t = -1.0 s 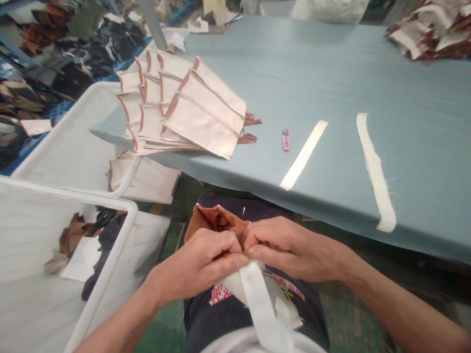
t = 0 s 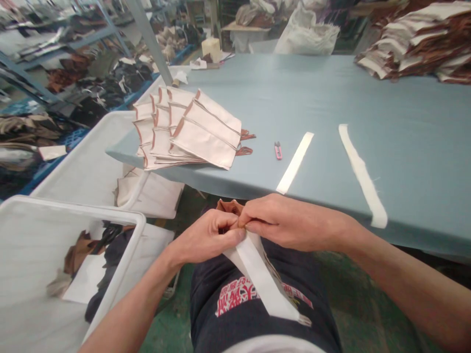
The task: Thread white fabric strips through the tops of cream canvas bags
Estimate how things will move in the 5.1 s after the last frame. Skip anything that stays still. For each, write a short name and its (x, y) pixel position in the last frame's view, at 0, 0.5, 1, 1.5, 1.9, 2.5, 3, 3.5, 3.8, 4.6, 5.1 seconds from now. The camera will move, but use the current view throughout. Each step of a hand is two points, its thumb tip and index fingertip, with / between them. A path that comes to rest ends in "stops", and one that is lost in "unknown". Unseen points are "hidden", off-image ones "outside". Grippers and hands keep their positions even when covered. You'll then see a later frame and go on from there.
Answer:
cream canvas bag with brown lining: (239, 253) (249, 232) (249, 239) (247, 227) (230, 247) (256, 257) (203, 244) (247, 256) (246, 262) (226, 260) (223, 255)
white fabric strip: (263, 277) (258, 232) (269, 251) (301, 220) (301, 250) (244, 288) (140, 268) (177, 269) (175, 257) hidden hidden
left hand: (249, 232)/(224, 239) (247, 221)/(232, 240) (249, 231)/(235, 251) (251, 232)/(240, 255) (268, 257)/(262, 284) (242, 250)/(217, 276) (136, 213)/(138, 237) (225, 210)/(229, 216) (244, 221)/(244, 223) (227, 218)/(227, 223) (226, 210)/(226, 219)
right hand: (247, 223)/(241, 236) (241, 233)/(257, 233) (259, 250)/(260, 241) (254, 239)/(251, 237) (243, 264)/(231, 248) (267, 201)/(242, 194) (230, 202)/(240, 210) (240, 212)/(267, 213) (251, 215)/(268, 212) (239, 212)/(246, 220) (239, 204)/(242, 215)

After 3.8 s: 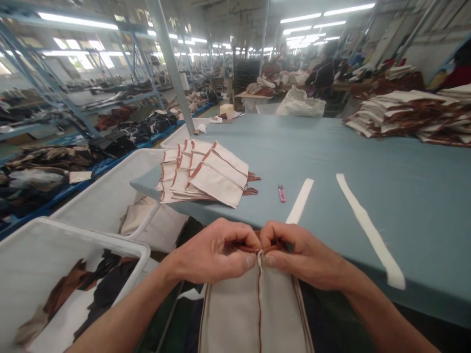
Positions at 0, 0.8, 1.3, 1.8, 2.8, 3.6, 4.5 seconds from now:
cream canvas bag with brown lining: (254, 309) (234, 306) (231, 299) (225, 301) (244, 272) (263, 301) (263, 296)
left hand: (253, 265)/(253, 267) (237, 260)/(236, 265) (236, 252)/(236, 261) (244, 261)/(235, 266) (233, 249)/(227, 253) (256, 250)/(249, 256) (242, 254)/(254, 251)
right hand: (259, 260)/(274, 258) (248, 255)/(254, 264) (248, 247)/(251, 258) (244, 252)/(242, 261) (251, 245)/(251, 251) (264, 260)/(272, 264) (256, 253)/(255, 259)

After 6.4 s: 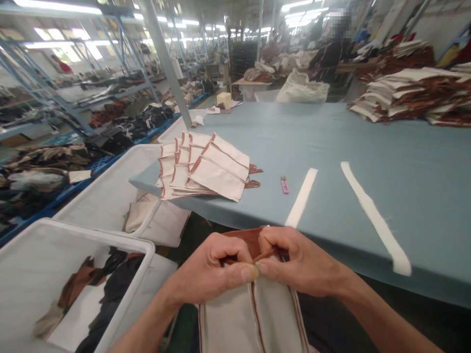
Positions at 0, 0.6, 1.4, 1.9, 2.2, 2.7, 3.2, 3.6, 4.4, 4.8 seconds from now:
cream canvas bag with brown lining: (252, 309) (256, 304) (260, 324) (269, 314) (273, 309) (270, 312) (262, 317) (275, 305) (280, 302) (284, 311)
left hand: (261, 267)/(235, 277) (226, 266)/(219, 281) (231, 273)/(243, 273) (257, 264)/(257, 278) (271, 268)/(258, 275) (252, 269)/(246, 278) (240, 257)/(242, 269) (249, 262)/(255, 269) (269, 260)/(265, 268) (258, 265)/(254, 279)
right hand: (250, 265)/(278, 264) (265, 274)/(279, 266) (252, 284)/(267, 279) (263, 269)/(270, 269) (262, 270)/(275, 266) (259, 270)/(271, 277) (260, 267)/(269, 269) (262, 260)/(269, 262) (279, 259)/(281, 270) (279, 265)/(280, 276)

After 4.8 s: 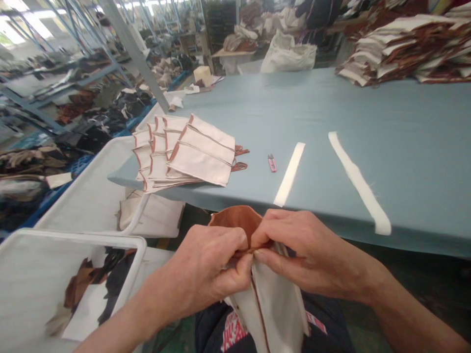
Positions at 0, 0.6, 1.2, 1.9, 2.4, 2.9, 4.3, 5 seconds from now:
cream canvas bag with brown lining: (263, 292) (238, 287) (242, 293) (252, 286) (251, 280) (257, 284) (227, 287) (235, 283)
left hand: (238, 251)/(232, 265) (211, 247)/(184, 268) (232, 263)/(228, 269) (254, 252)/(248, 264) (259, 242)/(249, 260) (251, 254)/(240, 266) (223, 252)/(226, 261) (233, 251)/(247, 248)
right hand: (258, 247)/(260, 258) (252, 249)/(263, 236) (228, 278)/(256, 259) (250, 266)/(259, 244) (252, 256)/(263, 244) (256, 255)/(266, 258) (241, 252)/(251, 271) (240, 250)/(254, 265)

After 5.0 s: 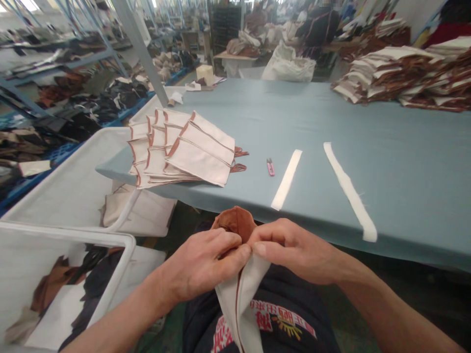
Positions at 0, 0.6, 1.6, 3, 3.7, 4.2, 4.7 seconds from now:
cream canvas bag with brown lining: (240, 284) (247, 277) (245, 291) (226, 287) (233, 258) (249, 247) (237, 217)
left hand: (237, 251)/(251, 249) (247, 239)/(245, 264) (249, 272)/(227, 284) (224, 252)/(216, 280) (234, 227)/(229, 249) (256, 227)/(253, 241) (267, 209)/(266, 206)
right hand: (246, 250)/(258, 266) (260, 243)/(264, 262) (249, 263)/(261, 280) (241, 255)/(248, 267) (239, 218)/(238, 220) (278, 209)/(278, 200) (281, 198)/(280, 205)

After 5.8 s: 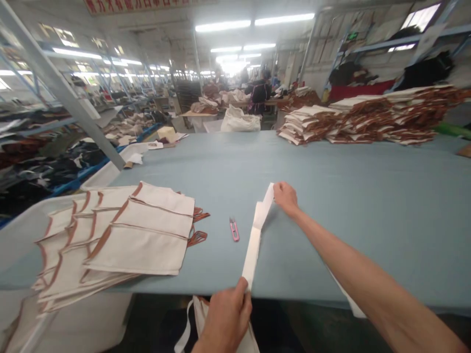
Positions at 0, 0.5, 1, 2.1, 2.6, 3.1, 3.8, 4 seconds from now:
cream canvas bag with brown lining: (210, 319) (210, 319) (210, 319) outside outside outside outside outside
white fabric strip: (261, 218) (260, 203) (260, 185) outside outside outside outside outside

